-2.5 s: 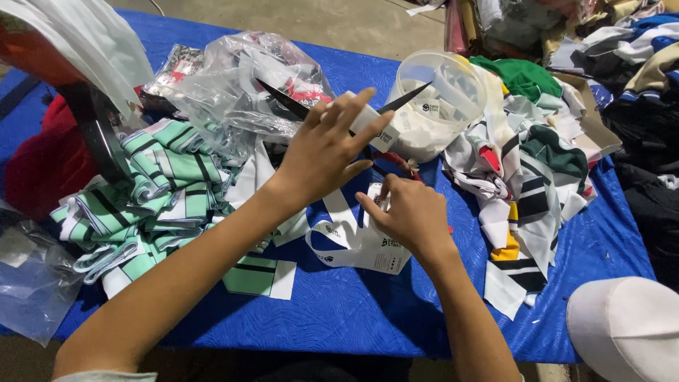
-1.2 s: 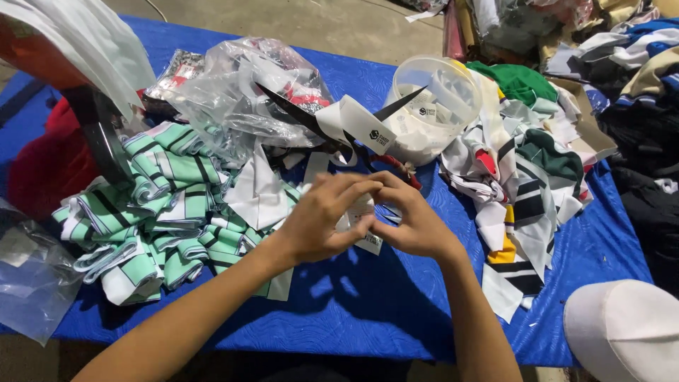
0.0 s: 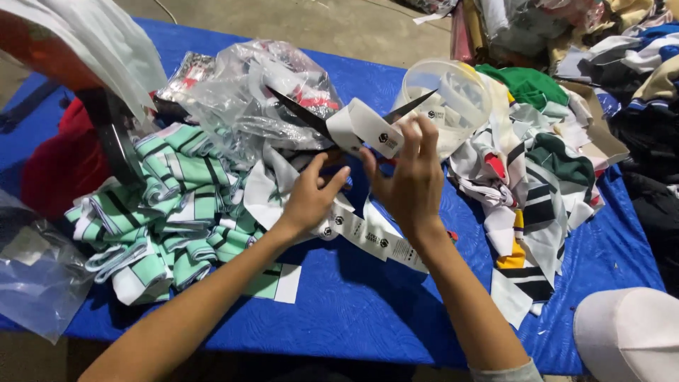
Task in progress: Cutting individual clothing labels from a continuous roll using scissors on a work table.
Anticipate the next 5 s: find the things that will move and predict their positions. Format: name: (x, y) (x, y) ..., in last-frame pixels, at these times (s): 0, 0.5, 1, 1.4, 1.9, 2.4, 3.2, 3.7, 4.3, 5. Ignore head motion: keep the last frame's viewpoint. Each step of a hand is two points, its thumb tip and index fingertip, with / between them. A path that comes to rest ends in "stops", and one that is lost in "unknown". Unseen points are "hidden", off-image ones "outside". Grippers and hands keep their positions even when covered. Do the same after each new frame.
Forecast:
roll of white printed label ribbon: (355, 218) (339, 175) (349, 175) (361, 164) (376, 190) (360, 177) (347, 167) (354, 156) (378, 188) (342, 207)
left hand: (362, 169)/(340, 155) (342, 157)/(348, 159) (321, 136)/(330, 125) (319, 123)/(333, 108) (377, 212)/(384, 213) (350, 162)/(358, 170) (343, 162)/(356, 162) (323, 154)/(337, 119) (368, 249)/(355, 241) (337, 175)/(316, 131)
right hand: (362, 149)/(400, 123) (333, 194)/(348, 203) (351, 184)/(358, 200) (384, 162)/(375, 209) (409, 163)/(358, 200) (371, 179)/(365, 189) (373, 147)/(386, 123) (375, 180)/(372, 174) (403, 173)/(383, 164) (363, 222)/(363, 220)

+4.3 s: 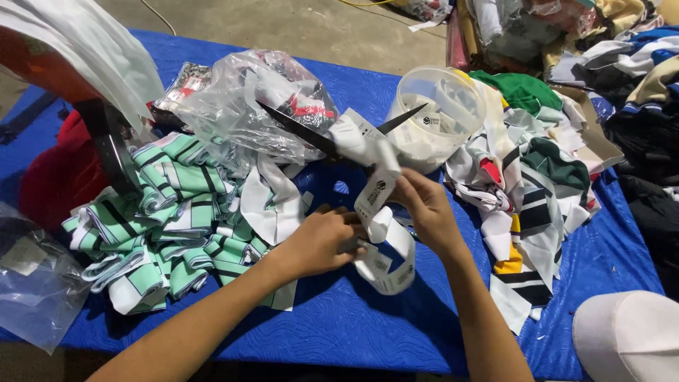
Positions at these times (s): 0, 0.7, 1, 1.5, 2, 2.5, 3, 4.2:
roll of white printed label ribbon: (376, 193) (339, 213) (364, 205) (349, 209) (342, 201) (359, 205) (334, 206) (384, 218)
left hand: (366, 254)/(353, 246) (334, 181)/(312, 138) (345, 206)/(363, 181) (335, 197)/(346, 193) (316, 187)/(315, 191) (351, 205)/(361, 189) (334, 187)/(335, 180) (378, 263)/(391, 264)
right hand: (399, 179)/(380, 170) (361, 228)/(361, 226) (381, 187)/(387, 181) (354, 251)/(354, 238) (359, 219)/(360, 213) (383, 210)/(386, 193) (370, 234)/(368, 223) (407, 171)/(394, 163)

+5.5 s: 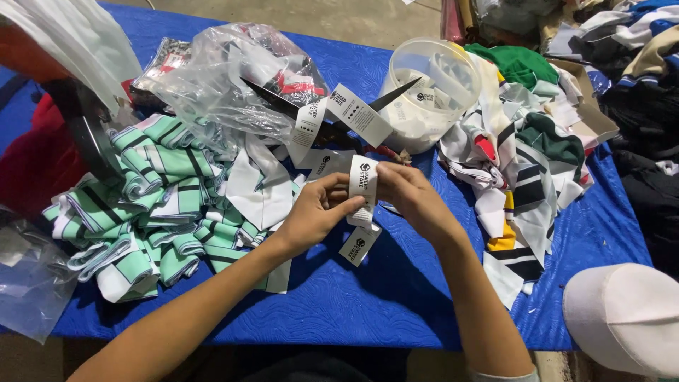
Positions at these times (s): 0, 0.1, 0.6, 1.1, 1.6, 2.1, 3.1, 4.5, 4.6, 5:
roll of white printed label ribbon: (362, 186) (362, 188) (342, 187) (338, 191) (381, 191) (351, 189) (347, 199) (355, 209) stops
red and green thread snips: (426, 216) (426, 216) (426, 216) (426, 216) (413, 212) (403, 209) (398, 205) (378, 213) stops
left hand: (367, 201)/(367, 183) (358, 198)/(364, 180) (326, 165)/(322, 139) (321, 161)/(315, 132) (359, 200)/(352, 144) (353, 198)/(352, 171) (349, 198)/(357, 176) (359, 221)/(367, 180) (358, 221)/(369, 181) (357, 224)/(371, 187)
right hand: (378, 168)/(356, 171) (384, 169)/(359, 175) (355, 232)/(350, 215) (345, 255)/(340, 253) (377, 210)/(378, 170) (396, 214)/(413, 208) (403, 211)/(400, 201) (384, 220)/(373, 211) (383, 220)/(371, 211) (380, 220)/(366, 212)

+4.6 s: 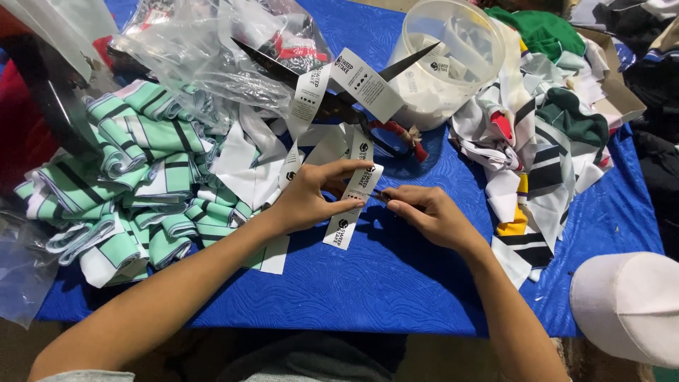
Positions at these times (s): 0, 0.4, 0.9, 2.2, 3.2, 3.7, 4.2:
red and green thread snips: (386, 196) (385, 199) (385, 199) (382, 199) (379, 200) (376, 199) (373, 201)
left hand: (362, 203)/(374, 160) (360, 206)/(376, 166) (362, 208)/(379, 168) stops
right hand: (387, 202)/(374, 192) (384, 202)/(369, 193) (384, 201)/(371, 207) (380, 200)/(376, 217) (379, 199)/(387, 227) (375, 199)/(386, 228) (377, 200)/(374, 220)

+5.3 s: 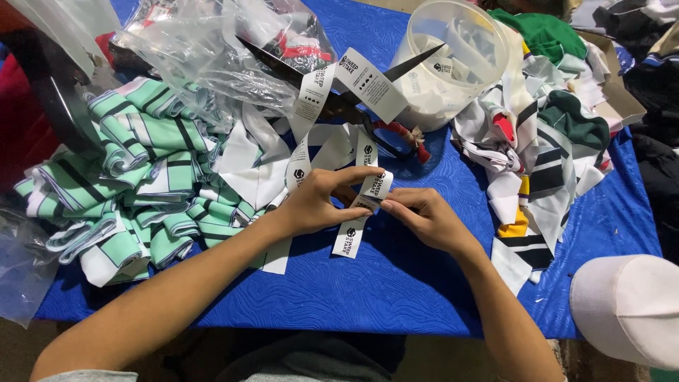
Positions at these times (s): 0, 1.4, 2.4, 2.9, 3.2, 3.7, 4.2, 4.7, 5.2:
roll of white printed label ribbon: (370, 193) (376, 180) (375, 179) (367, 177) (358, 169) (345, 194) (354, 183) (345, 209) (388, 176)
red and green thread snips: (379, 202) (441, 191) stops
left hand: (368, 212)/(384, 169) (367, 191)/(370, 171) (373, 201)/(383, 183) (366, 173)/(364, 172) (355, 163)/(350, 128) (355, 165)/(361, 136) (354, 172)/(361, 130) (345, 164)/(362, 130) (354, 172)/(356, 125)
right hand: (381, 200)/(372, 212) (435, 157)/(427, 163) (384, 157)/(374, 188) (363, 182)/(362, 181) (351, 197)/(351, 192) (345, 245)/(341, 236) (368, 185)/(372, 185) (354, 239)/(359, 243) (404, 171)/(395, 170)

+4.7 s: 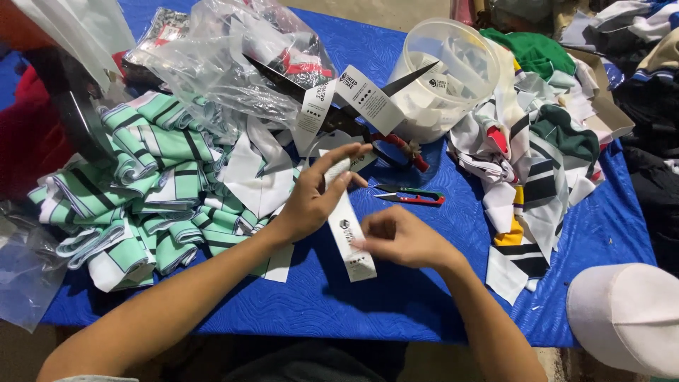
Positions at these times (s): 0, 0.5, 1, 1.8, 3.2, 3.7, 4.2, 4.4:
roll of white printed label ribbon: (345, 218) (386, 186) (346, 201) (362, 193) (356, 194) (357, 196) stops
red and green thread snips: (412, 195) (412, 195) (412, 195) (412, 195) (400, 196) (402, 190) (391, 195) (387, 202)
left hand: (345, 174)/(362, 142) (354, 181)/(355, 137) (350, 173)/(353, 140) (336, 162)/(321, 118) (357, 184)/(366, 165) (355, 194)/(364, 157) (359, 197)/(368, 156) (361, 202)/(373, 162)
right hand: (354, 246)/(359, 250) (402, 181)/(393, 180) (347, 226)/(352, 233) (365, 192)/(364, 179) (380, 200)/(385, 193) (410, 200)/(404, 186) (397, 196)/(382, 185) (393, 207)/(379, 190)

